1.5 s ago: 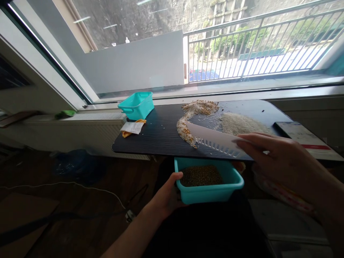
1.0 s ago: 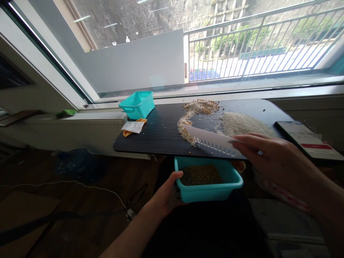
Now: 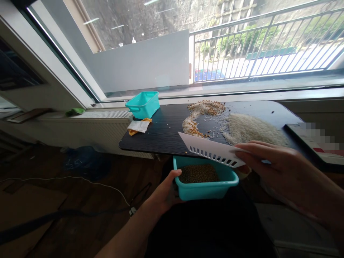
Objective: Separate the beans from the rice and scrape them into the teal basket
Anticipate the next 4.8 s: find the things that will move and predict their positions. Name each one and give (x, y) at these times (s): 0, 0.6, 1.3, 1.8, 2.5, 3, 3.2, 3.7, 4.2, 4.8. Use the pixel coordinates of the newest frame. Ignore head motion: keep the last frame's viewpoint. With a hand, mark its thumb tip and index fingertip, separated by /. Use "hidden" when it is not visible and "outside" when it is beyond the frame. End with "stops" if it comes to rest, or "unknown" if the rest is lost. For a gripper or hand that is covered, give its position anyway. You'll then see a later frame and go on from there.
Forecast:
teal basket with beans: (205, 178) (206, 179) (208, 180) (211, 181) (214, 181) (213, 181) (213, 181) (214, 180) (212, 180) (203, 179)
white slotted plastic scraper: (213, 150) (230, 145) (239, 142) (228, 151) (236, 126) (233, 130) (230, 129) (229, 134) (226, 135) (231, 144)
left hand: (180, 169)/(187, 175) (181, 170)/(188, 176) (184, 169)/(190, 174) (186, 169)/(193, 173) (188, 170)/(194, 173) (188, 170)/(195, 175) (188, 170)/(196, 175) (188, 169)/(196, 175) (187, 169)/(194, 174) (178, 169)/(185, 173)
right hand: (235, 154)/(229, 154) (249, 152)/(244, 154) (257, 145)/(255, 151) (247, 152)/(241, 155) (254, 125)/(250, 125) (254, 130)/(249, 131) (247, 129)/(243, 132) (251, 134)/(245, 136) (245, 137)/(243, 139) (254, 147)/(250, 150)

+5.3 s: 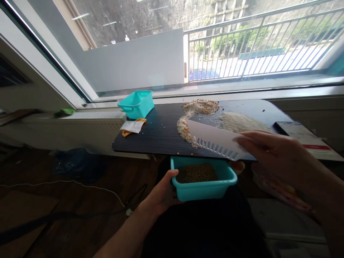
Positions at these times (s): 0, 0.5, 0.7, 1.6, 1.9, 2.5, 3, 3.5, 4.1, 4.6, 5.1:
teal basket with beans: (203, 178) (203, 176) (201, 177) (200, 181) (202, 181) (206, 182) (206, 180) (206, 180) (206, 180) (201, 178) (180, 175)
white slotted plastic scraper: (218, 140) (218, 146) (210, 149) (216, 137) (214, 138) (217, 142) (216, 143) (216, 142) (213, 137) (201, 137) (182, 141)
left hand: (178, 169)/(185, 173) (177, 170)/(185, 174) (176, 171)/(184, 175) (175, 175)/(180, 175) (177, 176)/(183, 175) (180, 174)/(188, 177) (180, 174)/(187, 176) (180, 174)/(187, 176) (180, 173)/(187, 176) (176, 172)/(185, 175) (157, 172)/(165, 173)
right hand: (238, 141)/(234, 143) (242, 152)/(238, 154) (236, 156)/(230, 156) (239, 140)/(232, 137) (235, 141)/(228, 139) (239, 144)/(234, 144) (239, 144)/(234, 146) (237, 142)/(234, 145) (228, 136)/(226, 139) (219, 138)/(216, 139) (203, 144)/(197, 143)

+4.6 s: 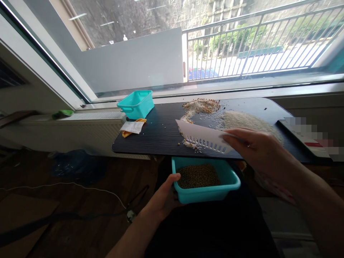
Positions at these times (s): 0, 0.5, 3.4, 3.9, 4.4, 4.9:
teal basket with beans: (205, 179) (183, 175) (195, 178) (183, 177) (187, 176) (186, 175)
white slotted plastic scraper: (204, 137) (186, 141) (203, 145) (188, 147) (200, 148) (190, 150)
left hand: (179, 173)/(187, 175) (159, 173)/(167, 174) (169, 175)/(177, 177) (157, 173)/(166, 177) (159, 171)/(170, 176) (161, 169)/(170, 175)
right hand: (224, 138)/(220, 139) (208, 144)/(201, 143) (223, 147)/(222, 150) (207, 149)/(204, 150) (219, 154)/(215, 152) (209, 153)/(206, 154)

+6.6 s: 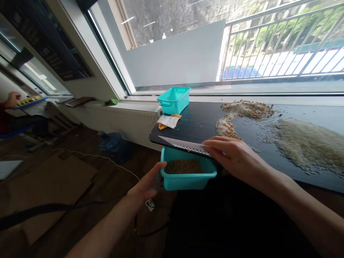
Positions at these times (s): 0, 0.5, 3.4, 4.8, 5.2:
teal basket with beans: (188, 168) (218, 183) (241, 192) (242, 196) (244, 196)
white slotted plastic scraper: (187, 146) (280, 145) hidden (286, 140) (322, 140)
pile of mixed rice and beans: (227, 128) (227, 128) hidden (234, 133) (234, 133)
left hand: (167, 162)/(172, 167) (191, 171)/(197, 178) (210, 176)/(216, 183) (213, 176)/(218, 182) (213, 176)/(219, 182)
right hand: (206, 147)/(200, 150) (322, 161)/(307, 155) unknown

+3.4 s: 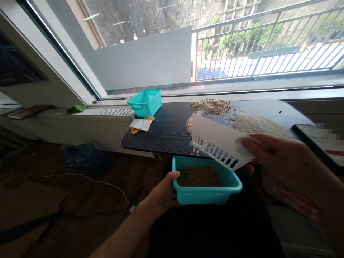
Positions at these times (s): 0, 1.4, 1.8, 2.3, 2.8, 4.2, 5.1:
white slotted plastic scraper: hidden (233, 129) (255, 126) (234, 130) (229, 138) (219, 133) (231, 145)

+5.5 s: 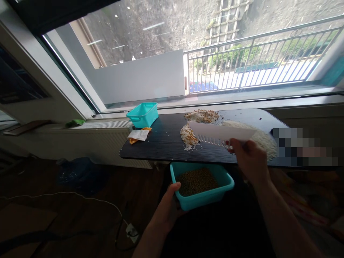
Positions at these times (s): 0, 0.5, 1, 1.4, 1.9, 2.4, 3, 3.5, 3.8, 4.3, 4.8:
white slotted plastic scraper: (219, 135) (213, 135) (214, 130) (217, 133) (210, 133) (206, 138) (229, 148) (228, 151) (219, 145) (221, 148) (227, 152)
pile of mixed rice and beans: (189, 136) (189, 140) (191, 139) (191, 139) (190, 140) (191, 145) (188, 141) (188, 141) stops
right hand: (230, 140)/(230, 143) (223, 138)/(222, 141) (223, 134)/(222, 136) (227, 134)/(226, 137) (219, 135)/(219, 138) (218, 139)/(217, 142) (240, 151)/(241, 156) (240, 154)/(241, 158) (229, 148)/(230, 151) (230, 151)/(232, 155) (236, 156)/(239, 162)

